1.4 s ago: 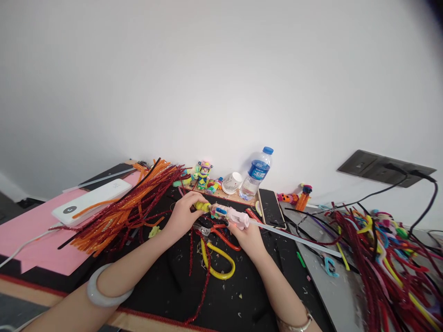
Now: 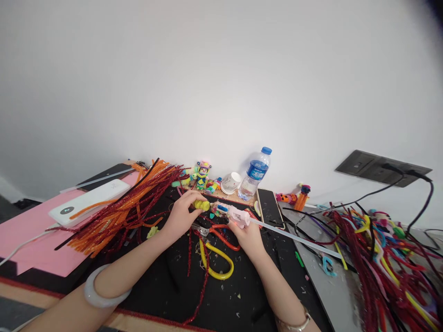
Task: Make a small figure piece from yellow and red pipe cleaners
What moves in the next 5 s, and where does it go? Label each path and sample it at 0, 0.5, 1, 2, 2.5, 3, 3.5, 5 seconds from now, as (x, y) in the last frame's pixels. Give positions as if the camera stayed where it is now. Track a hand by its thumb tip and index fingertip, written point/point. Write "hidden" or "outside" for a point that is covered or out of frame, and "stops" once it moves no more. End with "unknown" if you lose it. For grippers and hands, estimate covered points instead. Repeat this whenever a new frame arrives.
yellow coiled pipe cleaner piece: (202, 205) (200, 202) (200, 203) (201, 205) (201, 205) (201, 203) (201, 204) (196, 198)
left hand: (200, 208)/(206, 203) (201, 205)/(204, 200) (201, 206)/(203, 201) (201, 209)/(204, 204) (202, 208)/(203, 203) (203, 206)/(201, 202) (202, 207)/(202, 202) (200, 201)/(199, 195)
right hand: (229, 221)/(227, 217) (227, 222)/(224, 216) (227, 222)/(224, 219) (228, 222)/(225, 220) (228, 222)/(226, 222) (226, 223)/(225, 222) (225, 223)/(224, 221) (240, 221)/(237, 204)

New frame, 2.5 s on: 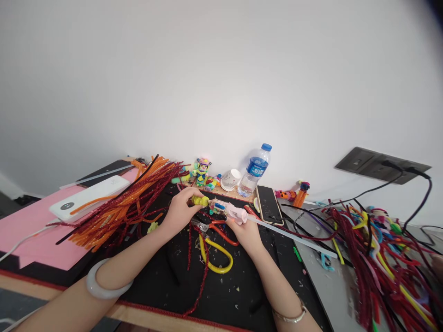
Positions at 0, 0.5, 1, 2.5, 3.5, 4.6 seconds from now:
yellow coiled pipe cleaner piece: (201, 201) (200, 200) (201, 200) (196, 194) (208, 206) (211, 207)
red glitter pipe cleaner with coiled end: (206, 274) (206, 274) (206, 274) (206, 274) (234, 251) (237, 251)
left hand: (202, 204)/(203, 199) (202, 202)/(201, 198) (202, 204)/(202, 198) (199, 197)/(198, 191) (208, 211)/(213, 203) (210, 212)/(214, 204)
right hand: (227, 218)/(226, 218) (225, 219)/(224, 218) (225, 219)/(224, 217) (240, 217)/(237, 201) (226, 212)/(225, 219) (225, 214)/(230, 224)

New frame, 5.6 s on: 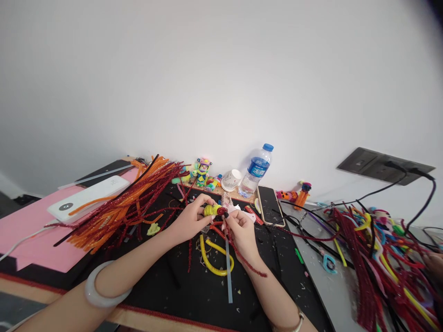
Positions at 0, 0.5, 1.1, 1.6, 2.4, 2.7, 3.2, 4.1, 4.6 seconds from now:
red glitter pipe cleaner with coiled end: (237, 251) (240, 251) (238, 251) (237, 253) (239, 252) (238, 250) (224, 254) (237, 250) (238, 250)
right hand: (227, 214)/(229, 222) (227, 214)/(231, 223) (222, 219)/(227, 225) (221, 219)/(227, 226) (223, 217)/(225, 224) (222, 217)/(223, 222) (219, 220)/(221, 223) (224, 217)/(226, 226) (222, 217)/(226, 227)

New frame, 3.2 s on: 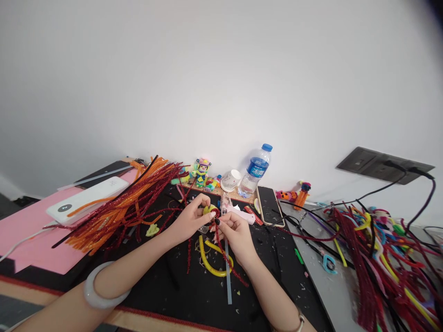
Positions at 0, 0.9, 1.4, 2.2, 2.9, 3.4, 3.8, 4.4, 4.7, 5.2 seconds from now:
yellow coiled pipe cleaner piece: (209, 210) (212, 208) (213, 209) (212, 204) (213, 207) (213, 205) (216, 205) (222, 216) (224, 216) (230, 211)
red glitter pipe cleaner with coiled end: (223, 255) (237, 251) (237, 250) (233, 244) (235, 246) (231, 251) (233, 244) (235, 255) (238, 254) (240, 255)
left hand: (214, 213)/(209, 209) (216, 217)/(212, 210) (216, 217)/(208, 212) (213, 209)/(205, 206) (215, 214)/(210, 199) (214, 211)/(210, 195) (217, 219)/(214, 198) (218, 215)/(220, 202) (217, 215)/(222, 202) (206, 199)/(200, 210)
right hand: (218, 220)/(220, 224) (223, 218)/(225, 226) (221, 217)/(225, 227) (223, 217)/(226, 225) (223, 220)/(228, 224) (221, 219)/(224, 226) (225, 216)/(229, 223) (223, 224)/(221, 209) (222, 222)/(221, 209) (228, 216)/(229, 207)

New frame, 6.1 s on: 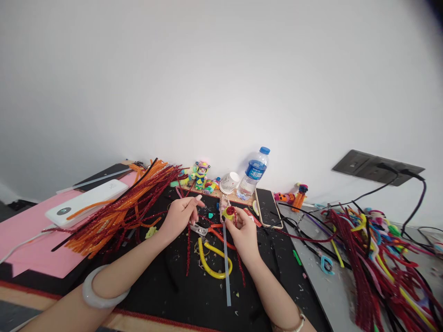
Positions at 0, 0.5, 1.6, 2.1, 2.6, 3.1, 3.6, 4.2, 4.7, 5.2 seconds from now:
yellow coiled pipe cleaner piece: (229, 214) (228, 214) (224, 216) (216, 217) (210, 212) (211, 215) (211, 215) (211, 217) (213, 221) (213, 221)
red glitter pipe cleaner with coiled end: (239, 257) (238, 256) (236, 252) (231, 251) (238, 247) (242, 246) (245, 214) (244, 217) (245, 217) (241, 223)
left hand: (200, 199)/(203, 211) (203, 199)/(207, 206) (210, 211)/(214, 199) (215, 223)/(222, 213) (211, 218)/(216, 207) (213, 220)/(216, 213) (211, 214)/(212, 206) (213, 217)/(213, 207) (216, 222)/(213, 211) (215, 223)/(214, 212)
right hand: (226, 219)/(228, 209) (226, 219)/(227, 210) (221, 221)/(222, 212) (215, 228)/(215, 216) (224, 217)/(227, 223) (225, 217)/(229, 224) (228, 216)/(227, 212) (230, 214)/(232, 222) (236, 213)/(235, 228) (231, 219)/(231, 235)

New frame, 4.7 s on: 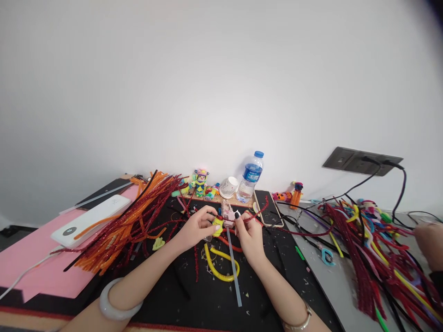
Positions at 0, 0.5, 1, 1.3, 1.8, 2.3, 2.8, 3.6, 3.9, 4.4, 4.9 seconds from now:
red glitter pipe cleaner with coiled end: (247, 219) (244, 225) (241, 231) (238, 234) (244, 227) (246, 225) (245, 225) (239, 237) (236, 240) (240, 232) (242, 229)
left hand: (220, 226)/(216, 216) (219, 227)/(217, 217) (217, 227)/(218, 219) (214, 227)/(220, 219) (217, 223)/(216, 213) (217, 220)/(214, 210) (219, 224)/(216, 212) (216, 223)/(215, 214) (212, 225)/(218, 218) (216, 224)/(215, 208) (218, 223)/(220, 207)
right hand: (238, 216)/(238, 230) (234, 222)/(235, 237) (228, 230)/(228, 241) (225, 231)/(224, 242) (232, 223)/(230, 235) (234, 220)/(234, 232) (233, 221)/(234, 233) (225, 229)/(225, 241) (222, 232)/(222, 244) (229, 225)/(228, 239) (230, 223)/(231, 238)

